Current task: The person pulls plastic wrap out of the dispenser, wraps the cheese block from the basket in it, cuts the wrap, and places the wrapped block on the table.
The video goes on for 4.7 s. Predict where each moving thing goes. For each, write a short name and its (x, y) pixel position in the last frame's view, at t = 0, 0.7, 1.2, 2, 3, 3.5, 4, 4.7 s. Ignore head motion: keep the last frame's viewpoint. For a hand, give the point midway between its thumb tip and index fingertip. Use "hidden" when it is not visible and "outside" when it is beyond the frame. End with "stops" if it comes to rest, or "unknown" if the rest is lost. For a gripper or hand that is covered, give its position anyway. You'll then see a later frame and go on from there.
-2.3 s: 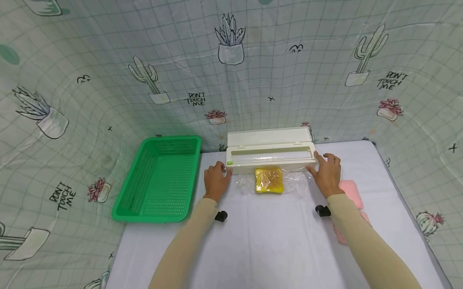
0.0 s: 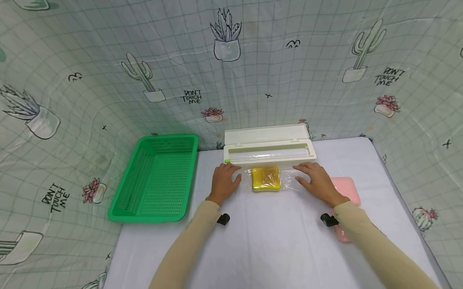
yellow cheese block: (265, 179) (265, 179) (268, 180) (264, 184) (264, 183) (266, 190) (265, 191) (266, 196)
clear plastic wrap sheet: (269, 179) (268, 180) (269, 181) (268, 190) (266, 188) (267, 191) (266, 190) (266, 195)
left hand: (243, 171) (254, 171) (268, 182) (262, 188) (270, 202) (266, 196) (268, 198) (267, 207)
right hand: (296, 172) (287, 172) (281, 175) (282, 187) (277, 195) (275, 193) (273, 195) (274, 205)

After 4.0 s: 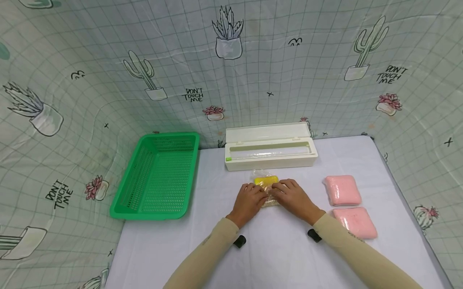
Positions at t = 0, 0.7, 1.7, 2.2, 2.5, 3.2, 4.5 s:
yellow cheese block: (266, 189) (267, 194) (269, 205) stops
clear plastic wrap sheet: (267, 189) (267, 193) (270, 205) stops
left hand: (269, 196) (268, 205) (258, 187) (261, 185) (266, 193) (269, 207) (275, 212)
right hand: (274, 193) (275, 203) (262, 180) (269, 185) (271, 196) (274, 207) (278, 197)

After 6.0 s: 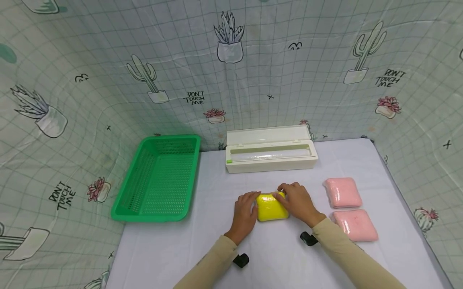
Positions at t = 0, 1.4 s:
yellow cheese block: (272, 207) (284, 192)
clear plastic wrap sheet: (272, 207) (284, 192)
left hand: (260, 197) (279, 192)
right hand: (277, 192) (291, 190)

